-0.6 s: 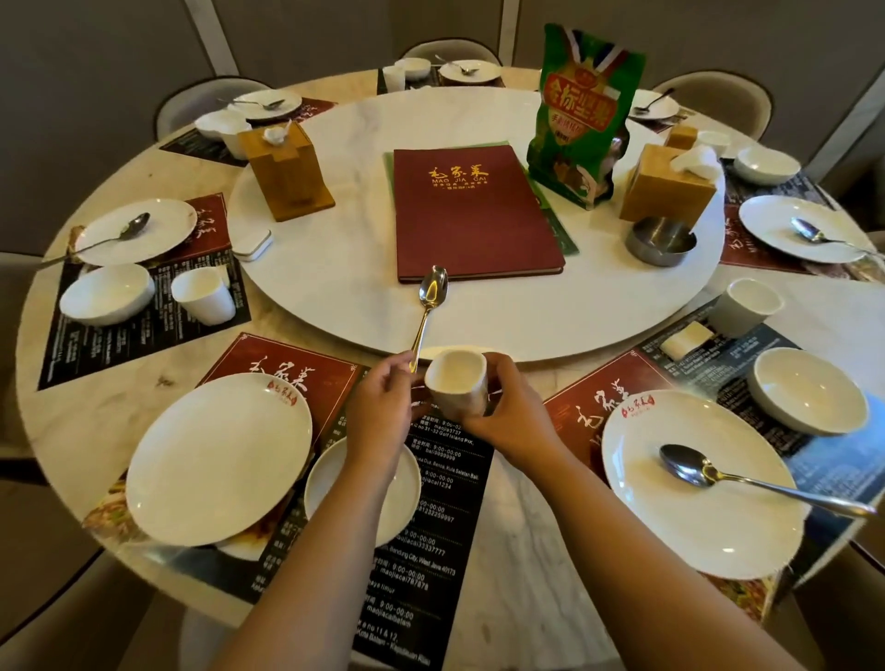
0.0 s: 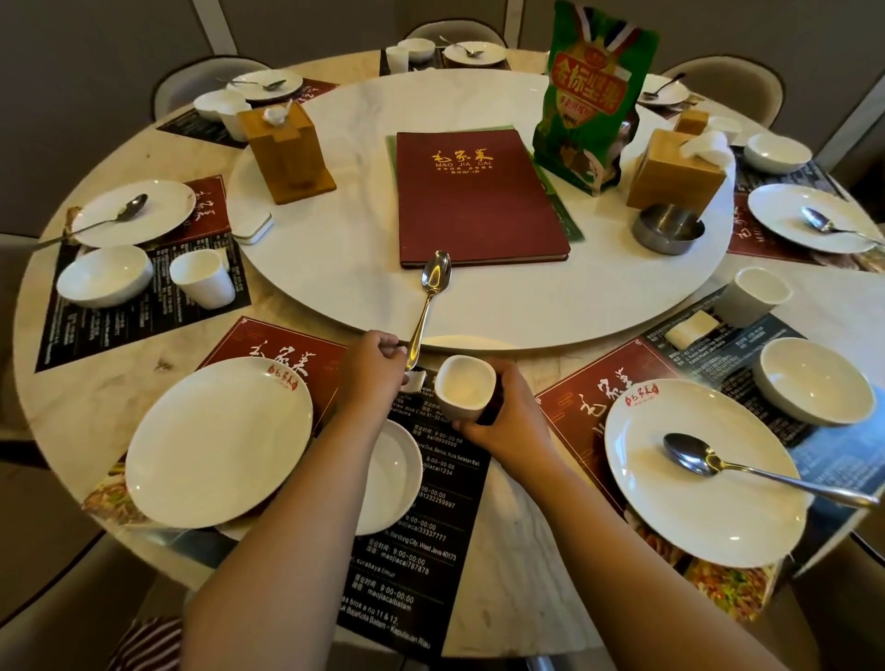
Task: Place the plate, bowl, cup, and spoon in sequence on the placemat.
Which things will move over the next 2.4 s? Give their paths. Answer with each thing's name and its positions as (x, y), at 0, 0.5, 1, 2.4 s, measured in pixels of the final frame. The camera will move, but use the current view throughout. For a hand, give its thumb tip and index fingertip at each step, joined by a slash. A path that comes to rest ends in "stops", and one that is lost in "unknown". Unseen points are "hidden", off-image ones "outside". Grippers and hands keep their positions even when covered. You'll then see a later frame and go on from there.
metal spoon: (426, 304) (419, 316) (287, 420) (190, 517)
left hand: (403, 347)/(399, 338) (402, 357)/(399, 350) (264, 483)/(240, 466) (127, 591)/(139, 548)
right hand: (451, 423)/(483, 363) (458, 411)/(487, 352) (294, 446)/(281, 446) (240, 575)/(232, 571)

